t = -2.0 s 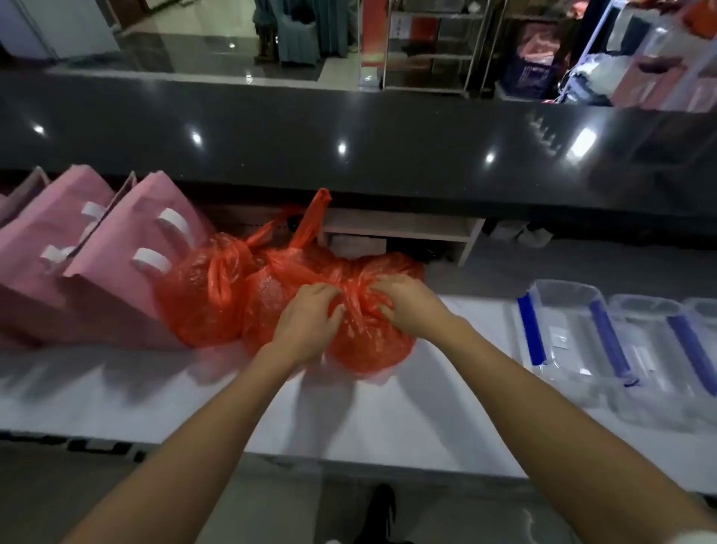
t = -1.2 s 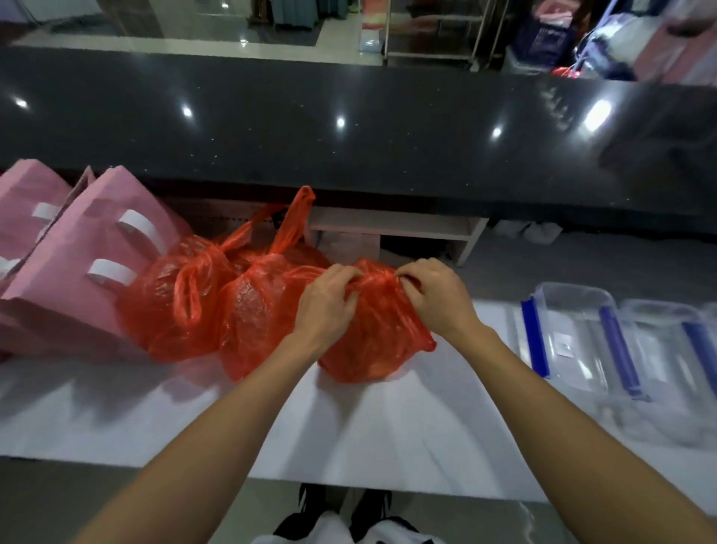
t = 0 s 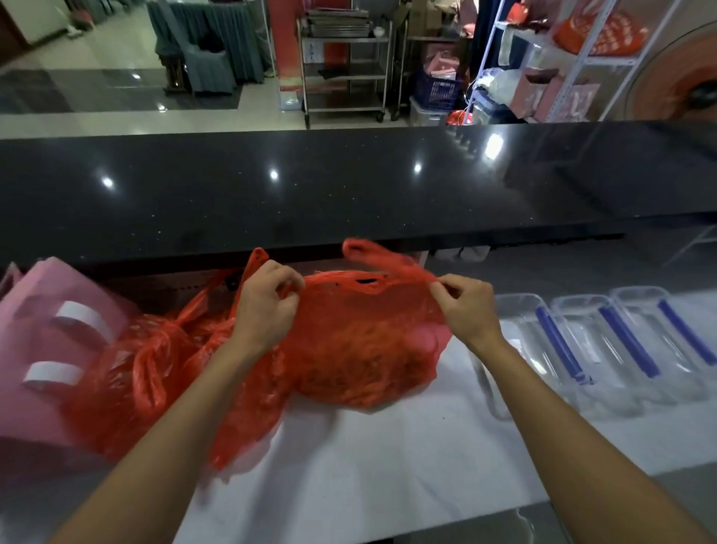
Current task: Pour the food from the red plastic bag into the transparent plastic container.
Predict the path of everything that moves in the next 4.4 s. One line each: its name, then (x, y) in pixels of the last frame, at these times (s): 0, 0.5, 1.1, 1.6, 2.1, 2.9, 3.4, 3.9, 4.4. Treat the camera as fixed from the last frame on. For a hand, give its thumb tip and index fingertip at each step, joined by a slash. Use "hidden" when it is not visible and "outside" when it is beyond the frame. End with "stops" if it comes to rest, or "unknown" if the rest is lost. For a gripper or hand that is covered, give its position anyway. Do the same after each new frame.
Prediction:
red plastic bag (for yellow sticks): (364, 339) (366, 364) (364, 371) (377, 386) (419, 377) (582, 354) (548, 352) (544, 346) (564, 338)
left hand: (290, 295)/(303, 289) (312, 358)/(307, 315) (333, 394)/(329, 346) (338, 409)/(344, 367) (382, 388)/(403, 372) (558, 342)/(571, 351) (560, 378)/(544, 320) (525, 365)/(528, 350) (543, 314)/(554, 320)
right hand: (434, 282)/(431, 298) (423, 339)/(411, 318) (392, 383)/(403, 336) (394, 399)/(408, 360) (434, 393)/(453, 363) (604, 338)/(596, 325) (542, 331)/(540, 325) (556, 399)/(563, 341) (578, 315)/(580, 289)

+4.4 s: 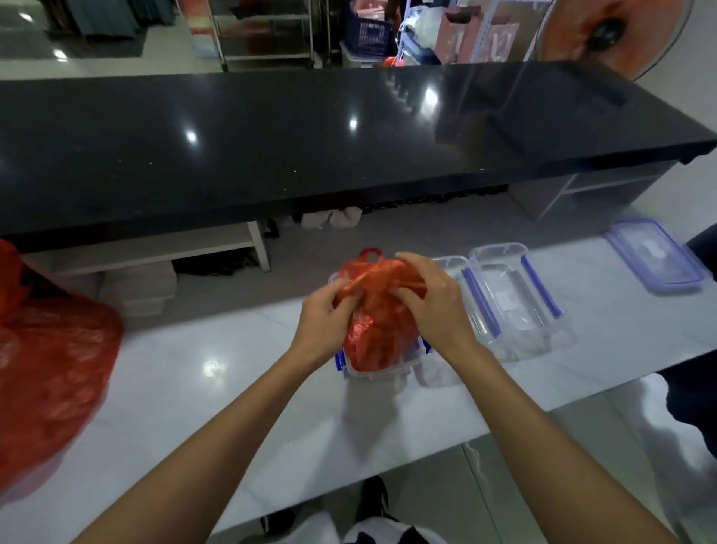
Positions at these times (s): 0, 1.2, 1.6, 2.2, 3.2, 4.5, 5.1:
left hand: (357, 287)/(368, 293) (363, 321)/(370, 299) (378, 306)/(375, 285) (388, 349)/(371, 307) (369, 326)/(359, 280) (356, 343)/(373, 308) (398, 361)/(381, 312)
right hand: (396, 286)/(397, 257) (411, 315)/(390, 296) (414, 290)/(393, 264) (399, 341)/(408, 293) (416, 299)/(397, 276) (414, 295)/(389, 270) (415, 339)/(394, 312)

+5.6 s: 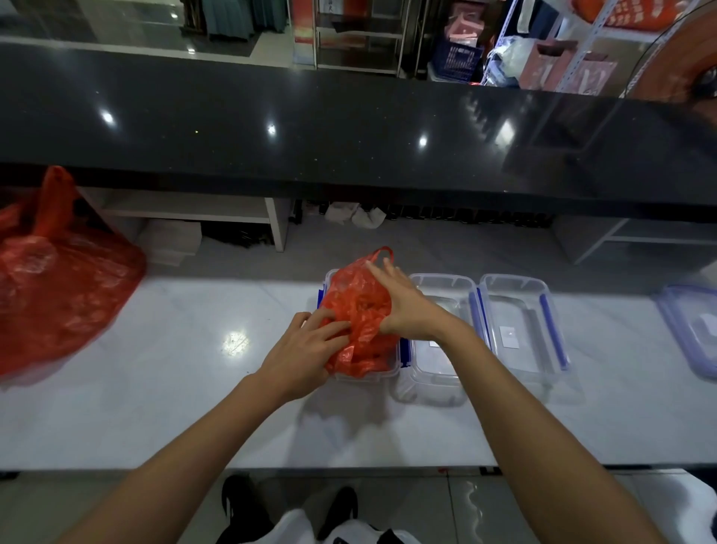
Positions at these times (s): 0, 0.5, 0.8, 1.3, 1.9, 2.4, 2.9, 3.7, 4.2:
red plastic bag (for yellow sticks): (358, 316) (359, 330) (367, 303) (364, 307) (361, 293) (352, 277) (234, 281) (158, 294) (247, 285)
red plastic bag (for pale chunks): (65, 289) (65, 289) (65, 289) (65, 289) (65, 289) (65, 289) (65, 289) (65, 289) (51, 305)
left hand: (332, 372)/(346, 342) (344, 379)/(352, 336) (350, 327)/(358, 304) (345, 309)/(356, 303) (347, 294)/(350, 268) (341, 288)/(337, 256) (206, 298)/(198, 264) (42, 247)/(54, 229) outside
right hand: (378, 329)/(369, 262) (398, 329)/(368, 304) (403, 280)/(377, 260) (365, 341)/(378, 287) (380, 306)/(375, 263) (367, 286)/(369, 244) (237, 286)/(237, 247) (81, 272)/(107, 233) (13, 279)/(36, 246)

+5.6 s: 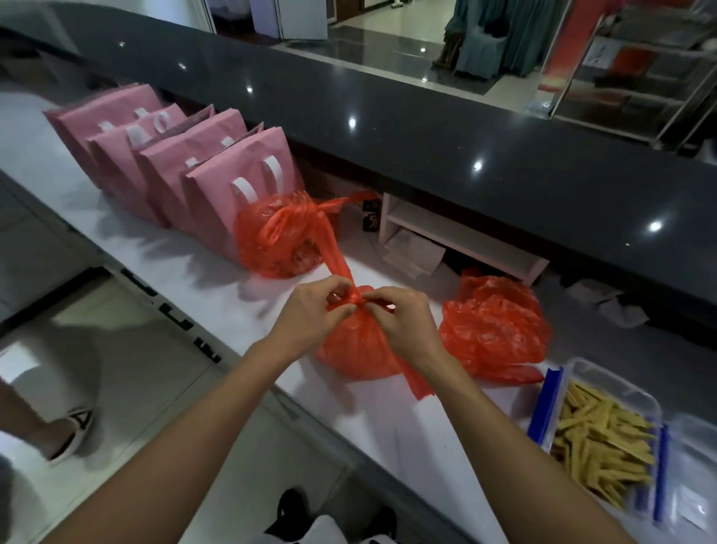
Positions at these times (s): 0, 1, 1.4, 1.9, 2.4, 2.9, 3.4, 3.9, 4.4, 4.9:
red plastic bag (for pale chunks): (362, 339) (353, 342) (363, 368) (360, 381) (394, 445) outside outside outside outside outside
left hand: (353, 308)/(355, 294) (288, 283)/(297, 277) (313, 358)/(322, 326) (298, 394)/(325, 366) (353, 399)/(379, 397) outside outside outside outside outside
right hand: (369, 304)/(359, 296) (419, 316)/(409, 302) (409, 368)/(408, 347) (380, 427)/(387, 386) (464, 464)/(453, 434) outside outside outside outside outside

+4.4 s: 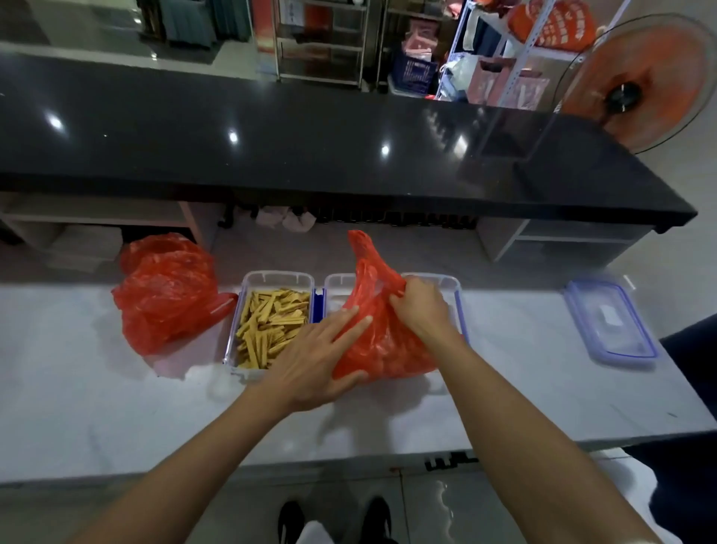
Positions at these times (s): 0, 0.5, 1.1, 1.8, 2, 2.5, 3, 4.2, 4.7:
red plastic bag (for pale chunks): (381, 325) (383, 329) (385, 318) (371, 332) (364, 332) (366, 321) (362, 325) (370, 329) (368, 328)
left hand: (368, 371)/(367, 311) (353, 368)/(360, 335) (353, 335)/(366, 313) (375, 343)/(355, 310) (369, 367)/(351, 319) (363, 360)/(358, 333) (358, 369)/(357, 348) (362, 363)/(349, 333) (364, 370)/(352, 332)
right hand: (394, 294)/(398, 290) (398, 365)/(406, 296) (418, 328)/(413, 289) (363, 303)/(369, 311) (363, 303)/(357, 296) (375, 378)/(378, 309) (377, 345)/(365, 328) (385, 335)/(382, 299) (381, 325)/(367, 308)

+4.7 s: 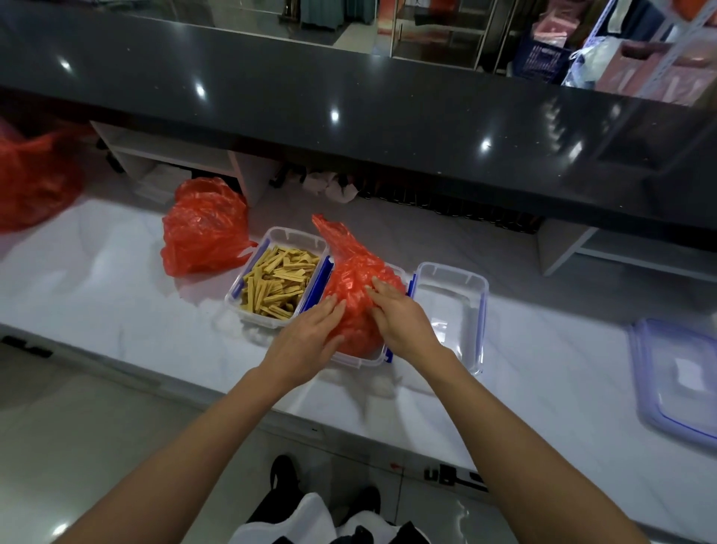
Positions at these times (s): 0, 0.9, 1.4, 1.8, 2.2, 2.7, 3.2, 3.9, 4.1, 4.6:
red plastic bag (for pale chunks): (358, 301) (358, 300) (363, 297) (360, 297) (356, 286) (361, 292) (361, 288) (364, 273) stops
left hand: (342, 340)/(342, 300) (330, 292)/(330, 282) (333, 343)/(337, 330) (333, 283)/(340, 276) (328, 272)/(333, 260) (337, 347)/(342, 314) (331, 342)/(340, 306) (340, 315)/(342, 272) (338, 301)/(340, 272) (329, 292)/(335, 275)
right hand: (371, 301)/(365, 282) (383, 287)/(376, 262) (366, 350)/(374, 302) (393, 296)/(380, 292) (386, 259)/(380, 244) (369, 324)/(373, 293) (382, 312)/(372, 304) (388, 282)/(386, 266) (385, 280)/(382, 261) (372, 290)/(371, 269)

